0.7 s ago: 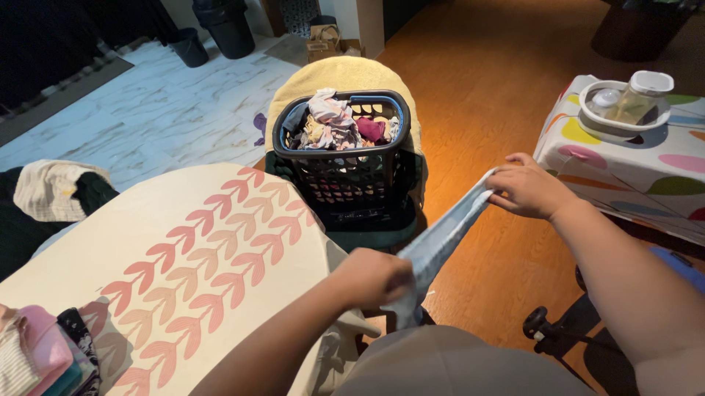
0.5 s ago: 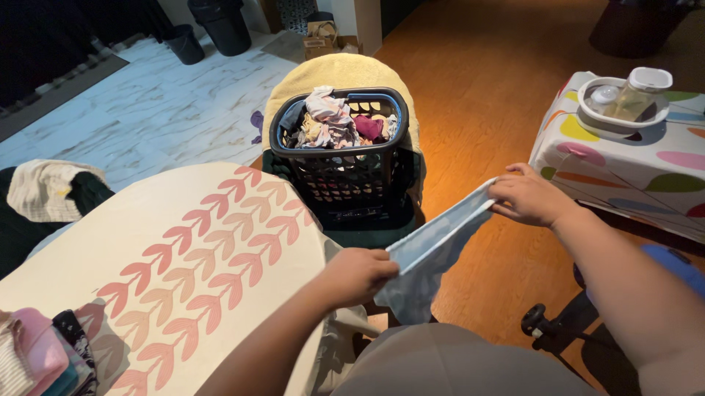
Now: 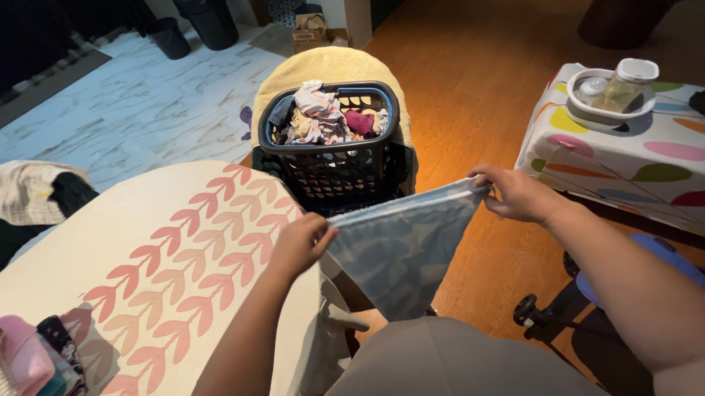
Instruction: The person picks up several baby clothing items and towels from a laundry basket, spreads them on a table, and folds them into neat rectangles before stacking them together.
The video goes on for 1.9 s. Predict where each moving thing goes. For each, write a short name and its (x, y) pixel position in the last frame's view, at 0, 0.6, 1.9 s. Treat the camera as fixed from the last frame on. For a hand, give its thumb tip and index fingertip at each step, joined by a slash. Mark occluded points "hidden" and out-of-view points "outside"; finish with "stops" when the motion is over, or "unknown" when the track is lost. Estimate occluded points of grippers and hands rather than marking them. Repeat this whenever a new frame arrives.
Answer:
light blue patterned cloth: (404, 246) (396, 240) (404, 230)
left hand: (337, 232)/(327, 233) (321, 222)/(323, 214) (325, 215)/(319, 214)
right hand: (485, 201)/(474, 176) (487, 199)/(488, 191) (495, 176)/(494, 171)

